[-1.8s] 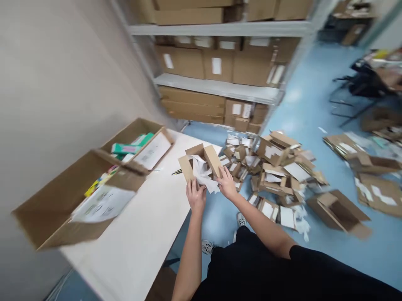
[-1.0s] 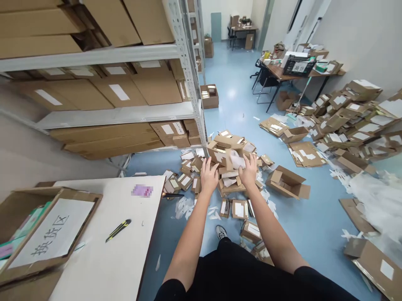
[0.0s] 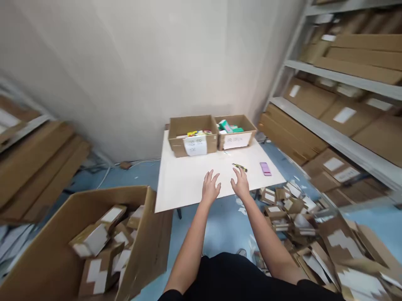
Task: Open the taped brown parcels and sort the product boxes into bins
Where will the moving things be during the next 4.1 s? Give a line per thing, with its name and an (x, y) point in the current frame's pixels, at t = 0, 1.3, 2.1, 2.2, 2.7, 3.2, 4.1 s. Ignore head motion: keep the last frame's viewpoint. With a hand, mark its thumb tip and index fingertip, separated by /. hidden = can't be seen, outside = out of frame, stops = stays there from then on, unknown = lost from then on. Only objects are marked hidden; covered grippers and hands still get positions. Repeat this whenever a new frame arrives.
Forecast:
small taped brown parcel: (90, 241) (90, 241) (90, 241) (90, 241) (90, 241) (84, 255) (77, 228)
left hand: (218, 184)/(219, 175) (89, 239)/(81, 236) (74, 259)/(68, 257) (75, 257)/(69, 257) (90, 239)/(80, 248) (85, 259)/(65, 274) (77, 240)/(64, 235)
right hand: (233, 179)/(233, 169) (107, 212)/(97, 209) (88, 229)/(79, 227) (92, 228)/(84, 226) (115, 223)/(106, 221) unknown

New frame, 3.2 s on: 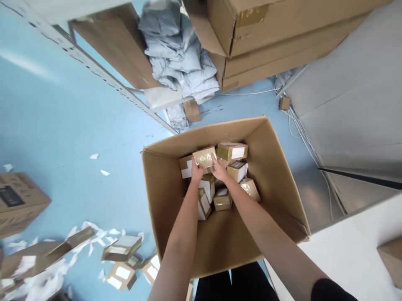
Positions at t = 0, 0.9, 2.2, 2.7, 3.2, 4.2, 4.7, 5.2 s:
small taped brown parcel: (205, 158) (250, 215) outside outside outside outside outside outside
left hand: (203, 164)/(191, 153) (236, 235)/(240, 209) outside outside outside outside outside outside

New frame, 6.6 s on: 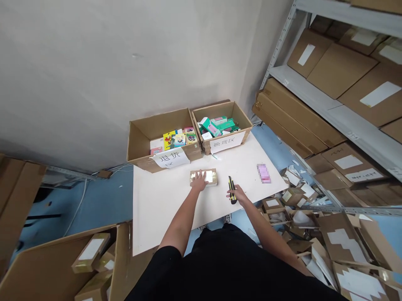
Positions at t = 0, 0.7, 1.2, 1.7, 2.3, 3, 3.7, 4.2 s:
small taped brown parcel: (203, 177) (207, 183) (208, 182) (209, 185) (204, 185) (205, 185) (206, 184) (209, 187)
black and yellow utility knife: (232, 190) (221, 179) (227, 194) (226, 184) (215, 179) (223, 179) (221, 185) (228, 187)
left hand: (208, 181)/(205, 172) (215, 187)/(209, 178) (215, 187)/(209, 178) (207, 187)/(200, 180) (201, 195)/(201, 183) (204, 193)/(203, 185) (206, 193)/(205, 184) (212, 195)/(208, 187)
right hand: (227, 189)/(232, 186) (224, 186)/(220, 175) (229, 199)/(226, 193) (225, 186)/(227, 180) (208, 186)/(215, 177) (221, 179)/(224, 173) (224, 192)/(219, 185) (222, 188)/(230, 181)

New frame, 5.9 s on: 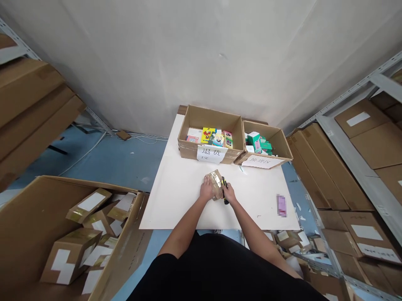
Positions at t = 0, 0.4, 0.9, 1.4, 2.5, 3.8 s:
small taped brown parcel: (215, 184) (215, 186) (218, 186) (224, 190) (228, 193) (223, 193)
black and yellow utility knife: (225, 190) (218, 179) (227, 199) (244, 204) (243, 203) (242, 190)
left hand: (216, 193)/(212, 178) (216, 195)/(214, 180) (216, 195)/(214, 180) (223, 193)/(217, 189) (225, 198)/(226, 189) (221, 201)/(220, 193)
right hand: (222, 185)/(222, 184) (217, 184)/(217, 178) (226, 203)/(224, 196) (243, 205)/(243, 197) (244, 208)/(242, 200) (235, 191)/(243, 187)

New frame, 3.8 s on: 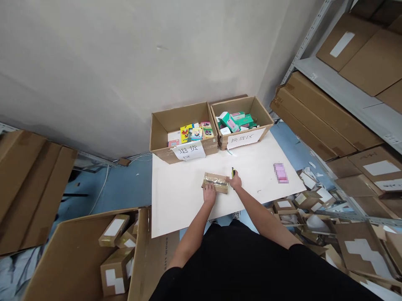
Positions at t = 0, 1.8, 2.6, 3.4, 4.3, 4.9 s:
small taped brown parcel: (215, 183) (219, 182) (217, 183) (220, 182) (199, 187) (198, 188)
black and yellow utility knife: (233, 174) (235, 187) (248, 172) (249, 177) stops
left hand: (215, 191)/(213, 183) (221, 189)/(218, 181) (211, 186)/(207, 178) (212, 186)/(213, 191) (187, 192)/(190, 191) (200, 196)/(200, 194)
right hand: (226, 177)/(235, 171) (238, 196)/(234, 186) (246, 179)/(244, 173) (223, 186)/(223, 178) (205, 185)/(205, 183) (204, 191)/(203, 185)

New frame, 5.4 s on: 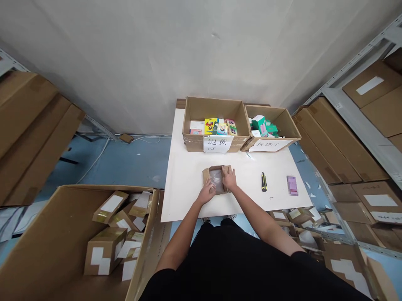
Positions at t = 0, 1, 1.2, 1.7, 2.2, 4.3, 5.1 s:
small taped brown parcel: (217, 180) (220, 178) (220, 179) (206, 176) (196, 178) stops
white foam wrapping sheet: (217, 179) (218, 183) (218, 182) (223, 178) (230, 177) (228, 183) (227, 188)
left hand: (216, 191)/(216, 190) (215, 196)/(216, 197) (215, 196)/(216, 197) (200, 191)/(203, 191) (191, 196)/(192, 187) unknown
right hand: (224, 178)/(223, 166) (215, 184)/(212, 173) (213, 183)/(211, 175) (225, 172)/(223, 170) (230, 188)/(231, 177) (244, 198)/(242, 187) (237, 184)/(241, 178)

